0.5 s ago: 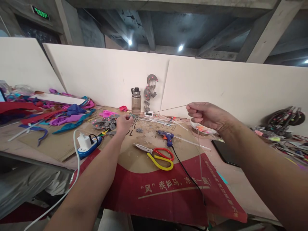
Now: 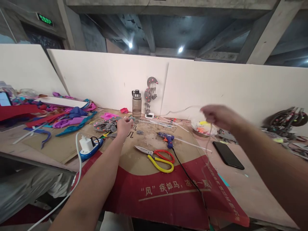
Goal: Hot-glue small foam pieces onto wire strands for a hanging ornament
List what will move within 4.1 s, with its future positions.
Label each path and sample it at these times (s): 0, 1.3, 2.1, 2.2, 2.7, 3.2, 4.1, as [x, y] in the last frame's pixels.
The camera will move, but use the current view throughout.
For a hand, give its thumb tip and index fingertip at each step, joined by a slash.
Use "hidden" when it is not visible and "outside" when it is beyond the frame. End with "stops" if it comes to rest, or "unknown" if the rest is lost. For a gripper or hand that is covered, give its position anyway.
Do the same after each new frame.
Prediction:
small gray foam piece: [133, 119] [131, 118] [139, 120] [140, 120] [141, 120] [144, 121] [144, 118]
thin gray string: [201, 108] [192, 144] [192, 152] stops
scissors with yellow and red handles: [156, 157] [156, 157] [156, 157] [154, 156] [159, 147] [158, 145] [155, 142]
left hand: [132, 120]/[133, 123] [130, 118]/[131, 119] [140, 120]/[138, 122] [141, 121]/[140, 123] [141, 120]/[140, 122] [145, 120]/[142, 124] [145, 120]/[142, 123]

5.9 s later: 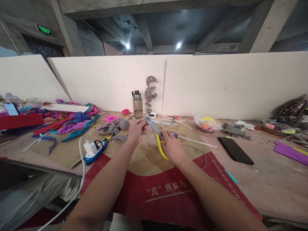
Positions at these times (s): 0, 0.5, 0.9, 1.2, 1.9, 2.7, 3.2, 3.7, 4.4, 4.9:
small gray foam piece: [147, 119] [147, 119] [136, 116] [134, 115] [147, 123] [144, 121] [143, 120] [146, 123] [150, 124] [149, 123]
thin gray string: [196, 150] [196, 150] [196, 150] [196, 150] [196, 151] [175, 136] [160, 149] [153, 165] stops
scissors with yellow and red handles: [159, 139] [160, 138] [157, 148] [157, 151] [157, 160] stops
blue hot glue gun: [173, 135] [173, 135] [173, 135] [173, 135] [173, 135] [173, 135] [171, 137] [170, 139] [174, 125] [170, 125]
left hand: [148, 120]/[146, 123] [148, 121]/[146, 124] [138, 118]/[137, 120] [136, 116]/[133, 117] [148, 123]/[146, 124] [145, 123]/[142, 124] [144, 123]/[141, 124] [148, 124]/[145, 125] [152, 126]/[149, 127] [151, 124]/[147, 126]
right hand: [162, 141]/[161, 132] [163, 141]/[162, 132] [159, 150]/[154, 145] unknown

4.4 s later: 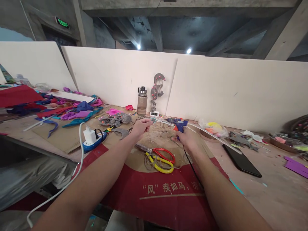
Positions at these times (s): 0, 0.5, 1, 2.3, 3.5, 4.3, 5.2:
small gray foam piece: [153, 120] [152, 119] [152, 117] [153, 117] [151, 116] [163, 127] [163, 126]
blue hot glue gun: [178, 124] [174, 124] [169, 123] [169, 123] [170, 122] [171, 135] [171, 135]
left hand: [155, 122]/[152, 123] [155, 120]/[150, 122] [154, 119]/[150, 121] [155, 118]/[150, 121] [154, 117]/[149, 120] [164, 127]/[161, 131] [162, 127]/[160, 131]

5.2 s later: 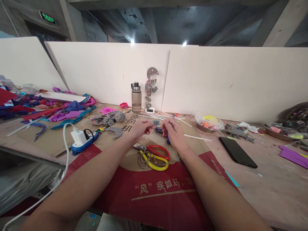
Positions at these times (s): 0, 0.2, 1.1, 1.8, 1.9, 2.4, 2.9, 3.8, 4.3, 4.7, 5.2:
small gray foam piece: [156, 123] [156, 122] [152, 120] [157, 127] [158, 127] [140, 114] [140, 115] [154, 132] [125, 120] [115, 113] [125, 102]
thin gray string: [146, 160] [146, 160] [146, 160] [146, 160] [146, 160] [146, 160] [138, 156] [164, 144] [142, 137] [137, 152] [145, 147]
scissors with yellow and red handles: [151, 155] [151, 155] [151, 155] [151, 155] [151, 155] [151, 155] [151, 155] [151, 155] [151, 155] [149, 155] [149, 139]
left hand: [155, 124]/[153, 127] [155, 123]/[153, 126] [151, 120]/[149, 123] [157, 128]/[157, 129] [159, 127]/[157, 129] [141, 113]/[138, 114] [141, 113]/[137, 115] [155, 132]/[155, 131] [128, 117]/[128, 122] [112, 95]/[115, 111] [125, 99]/[125, 103]
right hand: [164, 122]/[164, 126] [161, 127]/[158, 128] [156, 130]/[157, 136] [160, 125]/[159, 127] [160, 124]/[160, 127] [148, 151]/[147, 149] [140, 152]/[140, 156] [164, 121]/[164, 121] [167, 131]/[163, 126] [151, 155]/[151, 149] [155, 145]/[152, 135]

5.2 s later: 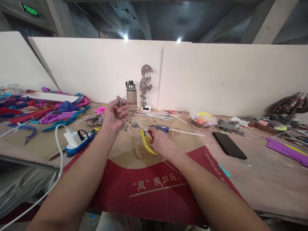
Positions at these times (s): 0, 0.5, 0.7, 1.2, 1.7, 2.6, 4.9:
small gray foam piece: [120, 101] [140, 111] [139, 112] [139, 112] [139, 113] [137, 114] [140, 115]
thin gray string: [141, 145] [152, 155] [151, 155] [152, 154] [152, 155] stops
scissors with yellow and red handles: [146, 137] [157, 124] [157, 125] [153, 129] [153, 131] [152, 132] [154, 128]
left hand: [120, 98]/[120, 102] [141, 110]/[137, 114] [142, 111]/[138, 115] [142, 112]/[139, 116] [142, 113]/[138, 116] [141, 114]/[137, 116] [143, 116]/[139, 117]
right hand: [152, 143]/[149, 133] [152, 127]/[153, 119] [151, 125]/[151, 123] [145, 131]/[146, 129] [147, 131]/[149, 131] [151, 131]/[150, 124] [147, 129]/[148, 130]

